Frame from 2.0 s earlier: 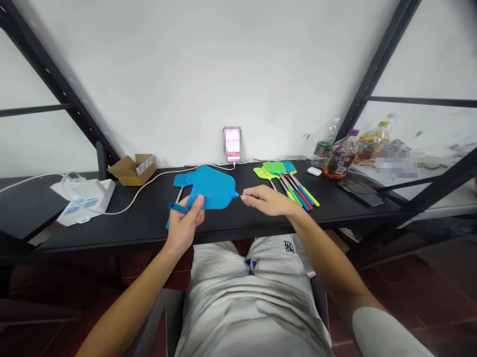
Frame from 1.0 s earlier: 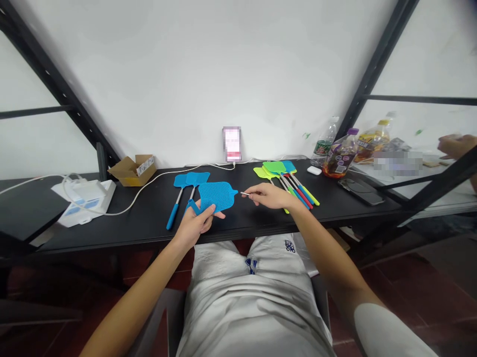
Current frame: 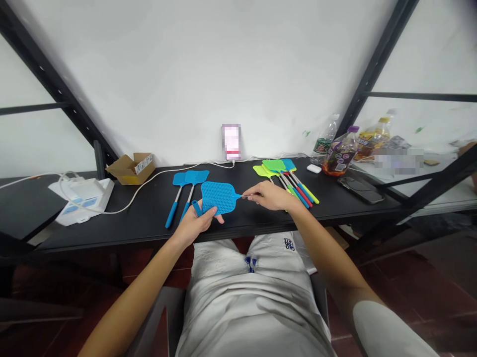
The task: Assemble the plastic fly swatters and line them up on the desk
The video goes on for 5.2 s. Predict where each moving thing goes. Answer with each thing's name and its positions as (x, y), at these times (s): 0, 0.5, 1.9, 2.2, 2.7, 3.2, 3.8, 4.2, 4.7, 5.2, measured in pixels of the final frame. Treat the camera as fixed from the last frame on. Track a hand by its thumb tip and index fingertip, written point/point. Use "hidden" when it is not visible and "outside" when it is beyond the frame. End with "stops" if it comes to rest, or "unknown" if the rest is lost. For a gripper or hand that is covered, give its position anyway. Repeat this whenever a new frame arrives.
blue swatter head: (219, 197) (217, 198) (302, 135) (298, 136) (306, 142) (264, 154) (264, 164) (261, 167) (232, 159) (205, 172)
blue handle grip: (196, 207) (193, 205) (220, 213) (221, 212) (219, 210) (218, 210) (218, 210) (217, 212) (212, 215) (202, 210)
metal rod: (246, 197) (244, 197) (244, 187) (244, 186) (240, 189) (231, 194) (231, 195) (230, 199) (222, 188) (203, 191)
left hand: (219, 208)/(218, 212) (217, 208)/(213, 214) (227, 217)/(230, 222) (227, 217)/(229, 223) (226, 214)/(227, 220) (226, 215)/(227, 221) (223, 212)/(224, 219) (224, 214)/(226, 218) (219, 212)/(209, 224) (204, 208)/(197, 221)
right hand: (249, 198)/(241, 200) (246, 198)/(238, 199) (268, 160)/(262, 169) (265, 161)/(260, 169) (262, 168)/(255, 177) (238, 179)/(232, 189) (242, 175)/(245, 186) (240, 180)/(252, 194) (241, 187)/(238, 185) (271, 191)/(279, 190)

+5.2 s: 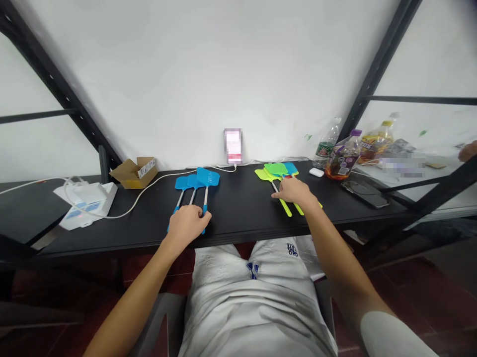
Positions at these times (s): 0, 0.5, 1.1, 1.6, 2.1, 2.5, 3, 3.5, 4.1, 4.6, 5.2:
neon yellow swatter head: (263, 175) (252, 179) (247, 164) (258, 145) (268, 146) (263, 139) (207, 206) (213, 209) (216, 208) (214, 207) (228, 225)
neon yellow handle grip: (286, 208) (282, 214) (278, 211) (238, 221) (233, 216) (221, 219) (173, 206) (180, 213) (186, 213) (182, 210) (200, 222)
metal rod: (274, 187) (265, 194) (260, 184) (246, 190) (249, 186) (269, 194) (243, 208) (245, 209) (246, 207) (245, 205) (268, 200)
left hand: (206, 213)/(199, 226) (206, 209)/(201, 216) (202, 208)/(197, 212) (244, 232)/(245, 226) (240, 228)/(239, 235) (234, 226)/(230, 223) (187, 197)/(202, 203) (210, 207)/(212, 209) (214, 208)/(214, 213) (209, 205)/(208, 212) (225, 220)/(224, 225)
right hand: (273, 195)/(282, 195) (273, 203)/(274, 203) (266, 196)/(268, 197) (241, 207)/(241, 205) (244, 189)/(244, 198) (264, 183)/(263, 184) (248, 215)/(243, 217) (244, 212)/(247, 220) (241, 209)/(256, 217) (242, 206)/(255, 212) (261, 172)/(276, 189)

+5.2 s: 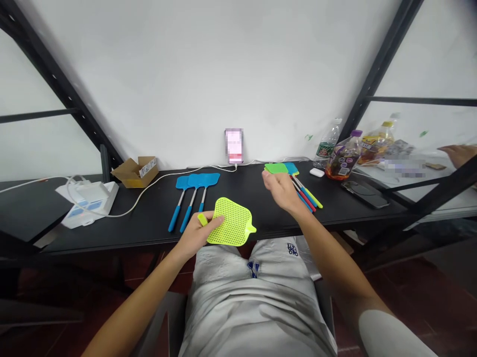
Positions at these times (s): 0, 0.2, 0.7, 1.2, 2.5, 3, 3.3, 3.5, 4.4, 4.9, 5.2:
neon yellow swatter head: (230, 222) (231, 222) (231, 222) (230, 222) (224, 208) (224, 208) (224, 212) (224, 212) (220, 211) (230, 182) (326, 134)
neon yellow handle grip: (203, 219) (204, 218) (206, 217) (205, 216) (196, 211) (196, 211) (197, 213) (197, 214) (194, 214) (203, 219) (222, 220)
metal rod: (268, 199) (276, 197) (275, 200) (276, 198) (253, 201) (252, 203) (252, 210) (251, 210) (253, 207) (265, 189) (268, 184)
left hand: (226, 219)/(225, 224) (228, 219)/(230, 223) (229, 219)/(231, 220) (229, 219)/(231, 220) (220, 209)/(221, 212) (219, 208)/(222, 209) (220, 210)/(222, 209) (221, 211)/(223, 209) (218, 208)/(220, 211) (212, 212)/(226, 216) (232, 220)/(233, 222)
right hand: (262, 172)/(277, 188) (279, 161)/(288, 182) (277, 163)/(286, 180) (282, 161)/(291, 177) (252, 205)/(252, 212) (252, 208)/(251, 214) (252, 215)/(253, 222) (251, 216)/(253, 223) (255, 211)/(263, 215) (261, 194)/(272, 203) (270, 167)/(264, 189)

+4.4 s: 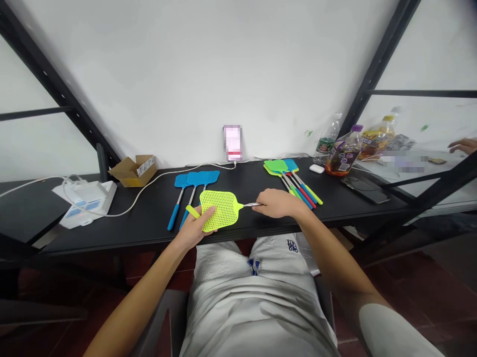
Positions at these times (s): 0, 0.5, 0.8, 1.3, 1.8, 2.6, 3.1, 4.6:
neon yellow swatter head: (220, 209) (229, 179) (328, 127) (305, 138) (300, 139) (279, 162) (269, 165) (220, 176)
neon yellow handle grip: (193, 212) (202, 218) (221, 218) (224, 220) (225, 220) (224, 217) (225, 213) (217, 218)
metal rod: (253, 204) (265, 186) (268, 181) (250, 192) (249, 193) (240, 201) (237, 199) (219, 188)
left hand: (218, 206)/(220, 209) (211, 210)/(226, 214) (232, 218)/(233, 220) (234, 220)/(232, 229) (234, 220)/(232, 229) (234, 219)/(230, 228) (231, 216)/(231, 220) (218, 199)/(214, 202)
right hand: (255, 209)/(263, 213) (261, 191)/(272, 200) (270, 164)/(263, 186) (249, 180)/(251, 199) (244, 185)/(249, 201) (249, 182)/(249, 192) (241, 184)/(248, 192) (287, 184)/(294, 180)

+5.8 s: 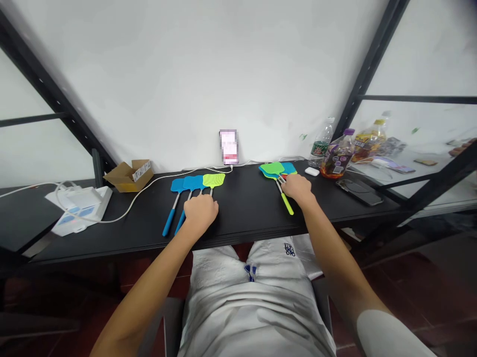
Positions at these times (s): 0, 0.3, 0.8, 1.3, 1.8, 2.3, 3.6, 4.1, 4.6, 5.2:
green swatter head: (273, 168) (260, 152) (251, 134) (289, 123) (260, 143) (254, 152) (256, 195) stops
green handle grip: (294, 203) (295, 200) (248, 210) (246, 210) (227, 206) (228, 215) (227, 226) (228, 223) (224, 220) (221, 218)
metal rod: (282, 178) (273, 171) (252, 178) (261, 177) (266, 197) (253, 200) (233, 217) (231, 217) hidden hidden
left hand: (216, 202)/(208, 205) (234, 208)/(226, 210) (250, 221)/(247, 216) (247, 222)/(239, 229) (237, 218)/(234, 213) (240, 210)/(227, 223) (232, 218)/(234, 225) (231, 221)/(235, 227) (234, 218)/(234, 227) (236, 214)/(226, 230)
right hand: (283, 184)/(286, 183) (274, 174)/(278, 182) (243, 185)/(250, 185) (258, 168)/(258, 180) (256, 179)/(257, 183) (247, 181)/(245, 187) (268, 183)/(268, 190) (269, 167)/(266, 187) (269, 191)/(263, 178) (266, 184)/(264, 187)

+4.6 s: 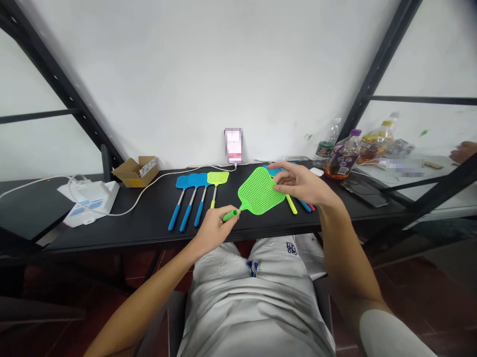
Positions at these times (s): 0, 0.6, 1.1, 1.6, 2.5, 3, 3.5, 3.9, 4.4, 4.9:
green handle grip: (230, 215) (228, 213) (223, 208) (211, 206) (197, 206) (201, 207) (229, 210) (235, 213) stops
metal rod: hidden hidden hidden (231, 221) (227, 209) (232, 210) (259, 180) (260, 177) (255, 178) (247, 184)
left hand: (239, 214)/(238, 224) (241, 210)/(231, 226) (240, 205)/(230, 222) (233, 200)/(235, 206) (214, 195)/(212, 182) (217, 197)/(216, 182) (237, 208)/(239, 209) (242, 214)/(243, 219) stops
right hand: (274, 189)/(269, 176) (272, 182)/(269, 185) (263, 183)/(263, 183) (240, 226)/(242, 223) (237, 231)/(245, 232) (237, 230)/(248, 231) (253, 192)/(253, 193) (259, 179)/(254, 182) (252, 181)/(249, 184) (238, 196)/(232, 193)

